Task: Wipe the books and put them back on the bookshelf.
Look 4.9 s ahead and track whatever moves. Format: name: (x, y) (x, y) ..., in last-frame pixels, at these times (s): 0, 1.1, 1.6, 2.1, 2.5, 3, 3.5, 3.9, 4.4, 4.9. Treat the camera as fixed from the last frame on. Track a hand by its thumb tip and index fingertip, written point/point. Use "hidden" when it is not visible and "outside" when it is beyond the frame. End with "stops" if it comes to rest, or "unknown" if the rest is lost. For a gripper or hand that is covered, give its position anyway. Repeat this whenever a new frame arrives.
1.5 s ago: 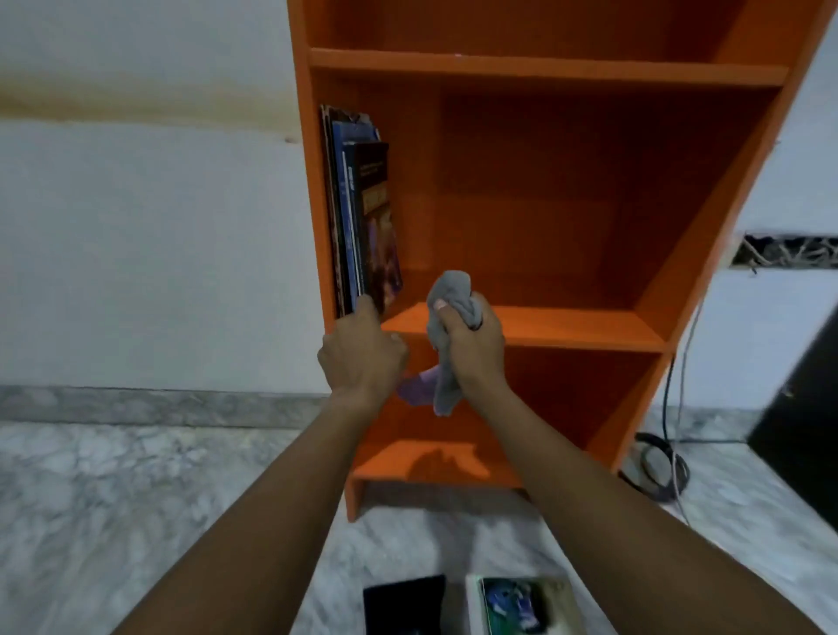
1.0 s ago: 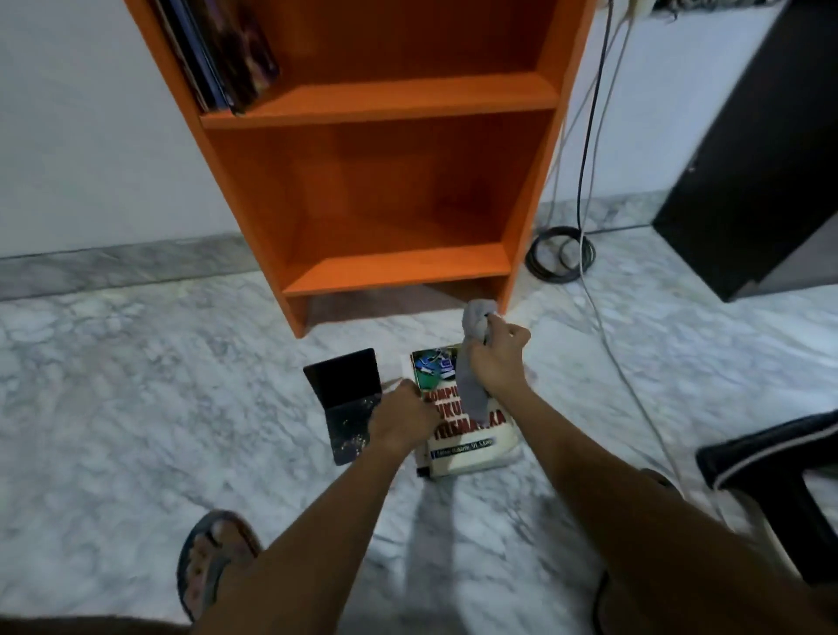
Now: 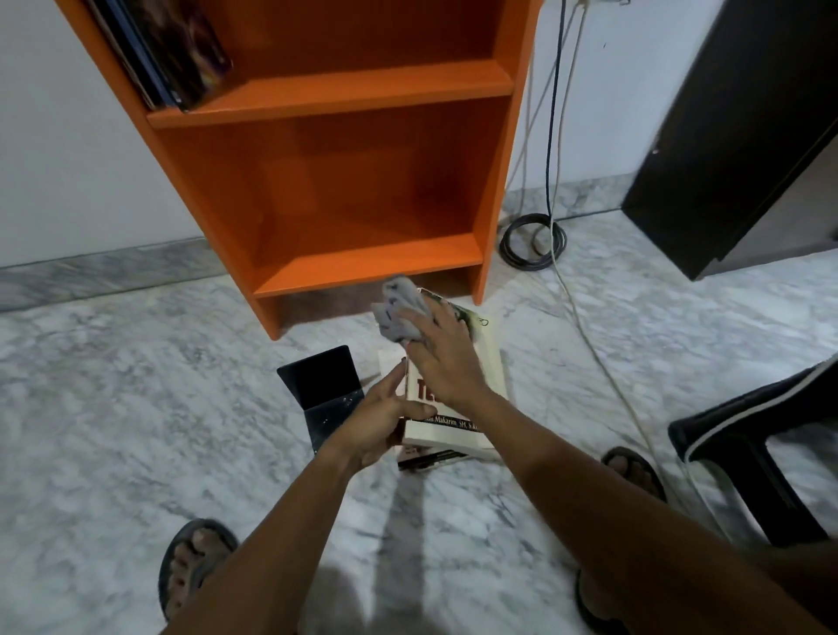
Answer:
gray and purple cloth: (401, 310) (476, 349) (396, 280) (412, 195) (442, 293) (339, 240) (352, 77) outside (222, 12) (219, 27)
cream book titled Kompilasi Hukum Telematika: (453, 380) (393, 290) (347, 257) (386, 299) (332, 261) (269, 179) (205, 28) outside outside outside
left hand: (434, 414)/(435, 362) (365, 341)/(362, 293) (372, 228)/(386, 254) (347, 257)/(381, 245) (273, 228)/(302, 222) (322, 171)/(284, 192) (158, 13)/outside (219, 58)/(187, 11) (187, 31)/outside (189, 47)/(114, 24)
right hand: (410, 338)/(400, 311) (475, 310)/(448, 300) (380, 329)/(377, 285) (403, 217)/(399, 209) (391, 286)/(382, 277) (317, 286)/(333, 265) (300, 75)/(307, 97) outside (221, 44)/(218, 31) (194, 38)/(209, 43)

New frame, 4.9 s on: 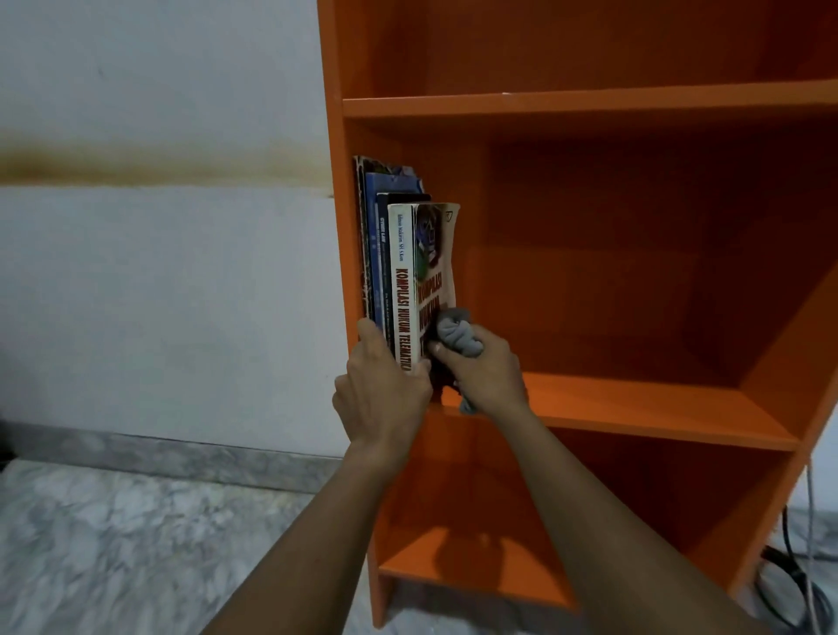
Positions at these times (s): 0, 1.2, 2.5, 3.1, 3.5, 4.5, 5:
gray and purple cloth: (457, 336) outside outside outside outside outside outside
left hand: (429, 354)/(379, 334) outside outside outside outside outside outside/(583, 625)
right hand: (433, 342)/(444, 346) outside outside outside outside outside outside

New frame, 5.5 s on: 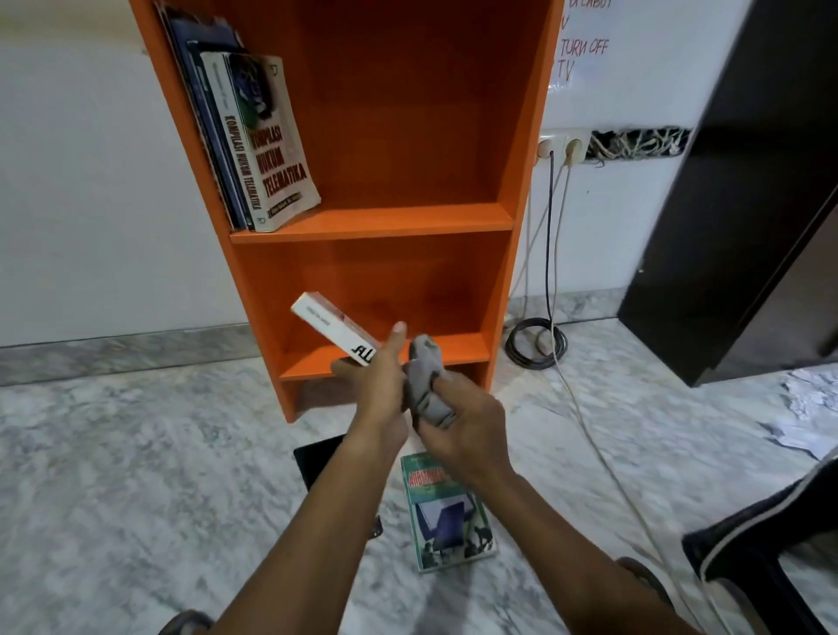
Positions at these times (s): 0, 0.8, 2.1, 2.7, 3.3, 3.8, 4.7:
gray and purple cloth: (426, 378) (489, 349) (318, 188) (323, 183) (404, 315) (468, 533) (418, 427)
white book titled Allah: (360, 343) (392, 305) (277, 131) (281, 133) (281, 144) stops
green book titled Arbitrase Online: (445, 511) (445, 511) (445, 511) (445, 511) (445, 511) (440, 498) (443, 469)
left hand: (405, 325)/(371, 345) (384, 291)/(393, 308) (282, 175)/(258, 181) (284, 179)/(255, 187) (350, 300)/(337, 267) (445, 554)/(432, 554) (422, 498)/(433, 449)
right hand: (417, 412)/(423, 399) (460, 308)/(450, 311) (290, 171)/(312, 195) (300, 165)/(313, 179) (389, 289)/(402, 308) (462, 535)/(471, 510) (421, 443)/(419, 411)

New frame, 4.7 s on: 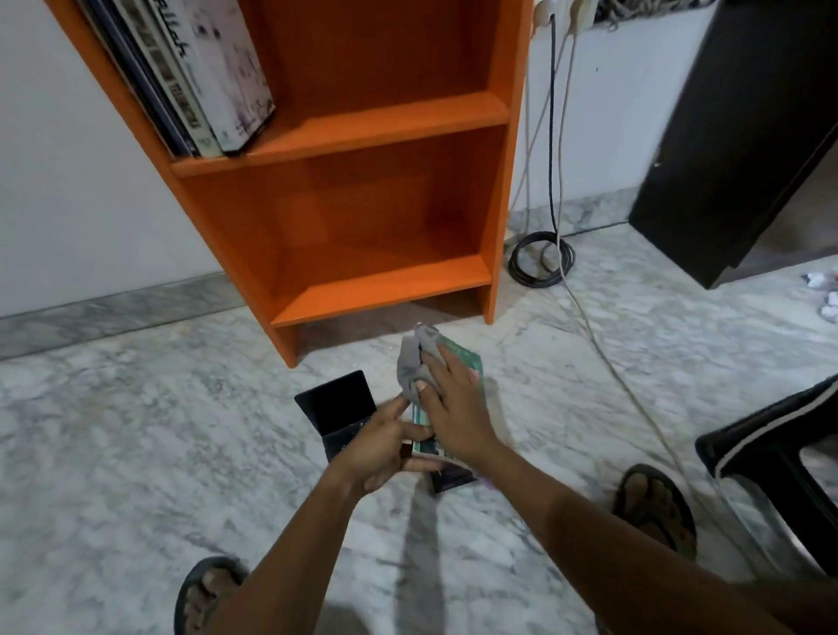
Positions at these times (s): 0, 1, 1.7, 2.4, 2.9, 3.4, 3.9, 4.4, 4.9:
gray and purple cloth: (418, 361) (421, 293) (450, 364) (371, 281) (436, 302) (460, 267) (364, 272) (471, 78) (422, 60)
green book titled Arbitrase Online: (449, 399) (423, 323) (414, 276) (401, 367) (356, 317) (388, 244) (343, 221) outside outside
left hand: (429, 433)/(436, 382) (423, 369)/(432, 314) (376, 325)/(379, 279) (354, 296)/(413, 286) (316, 272)/(360, 245) (339, 259)/(328, 264) (331, 219)/(355, 219) outside (289, 46)/(263, 42)
right hand: (422, 378)/(418, 345) (429, 314)/(427, 284) (441, 285)/(425, 294) (364, 317)/(377, 253) (427, 298)/(413, 285) (426, 266)/(438, 245) (352, 298)/(348, 254) outside outside/(400, 14)

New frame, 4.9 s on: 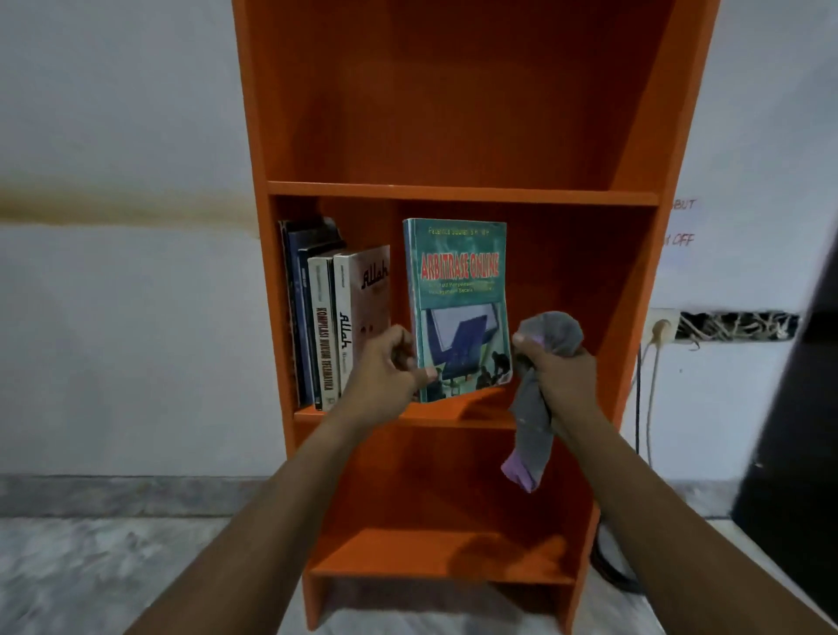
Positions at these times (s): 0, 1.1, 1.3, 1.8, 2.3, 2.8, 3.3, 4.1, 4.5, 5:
gray and purple cloth: (538, 386) (409, 415) (408, 416) (408, 410) (419, 392) (504, 496) outside outside outside outside
green book titled Arbitrase Online: (460, 309) (371, 332) (370, 332) (374, 334) (373, 337) (378, 350) stops
left hand: (433, 370)/(412, 362) (369, 384)/(359, 390) (367, 387)/(354, 386) (365, 388)/(347, 379) (379, 391)/(362, 387) (441, 549)/(428, 498) outside outside outside outside
right hand: (516, 337)/(523, 349) (374, 370)/(389, 385) (373, 369)/(391, 388) (379, 367)/(394, 381) (406, 354)/(414, 361) (501, 432)/(508, 477) outside outside outside outside

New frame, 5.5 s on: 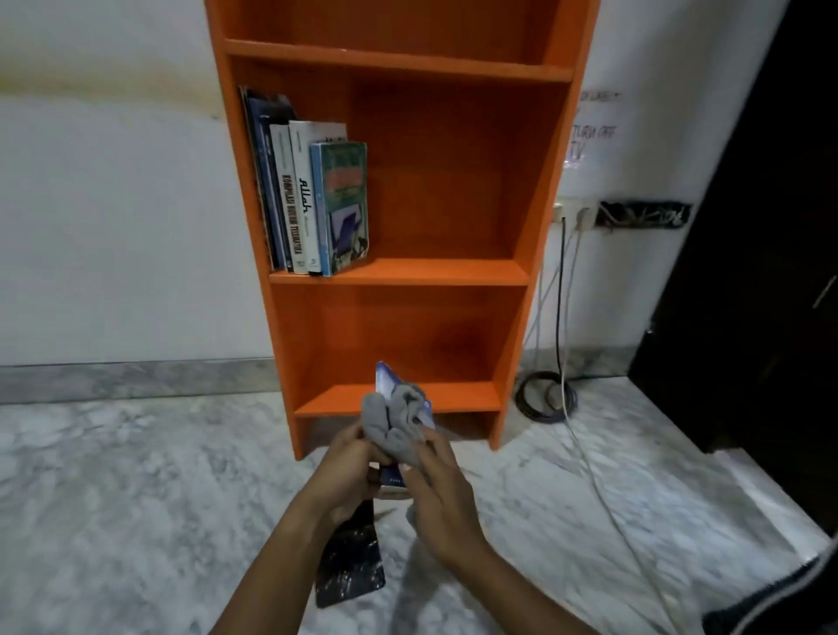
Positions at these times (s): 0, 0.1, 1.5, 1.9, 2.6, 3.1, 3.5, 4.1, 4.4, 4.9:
gray and purple cloth: (394, 419) (393, 423) (371, 402) (425, 363) (453, 436) (419, 424) (420, 378) (420, 405) (400, 349) (470, 335)
blue-purple book titled Sang Pemimpi: (395, 426) (388, 427) hidden (405, 464) (388, 403) (351, 376) (357, 370) (336, 386) (393, 406) (416, 379)
right hand: (403, 456)/(390, 423) (400, 462)/(386, 430) (352, 465)/(367, 385) (425, 379)/(424, 358) (445, 406)/(436, 403) (402, 401)/(406, 412) (417, 406)/(426, 412) (439, 408)/(430, 416) (411, 395)/(398, 339) (458, 325)/(454, 304)

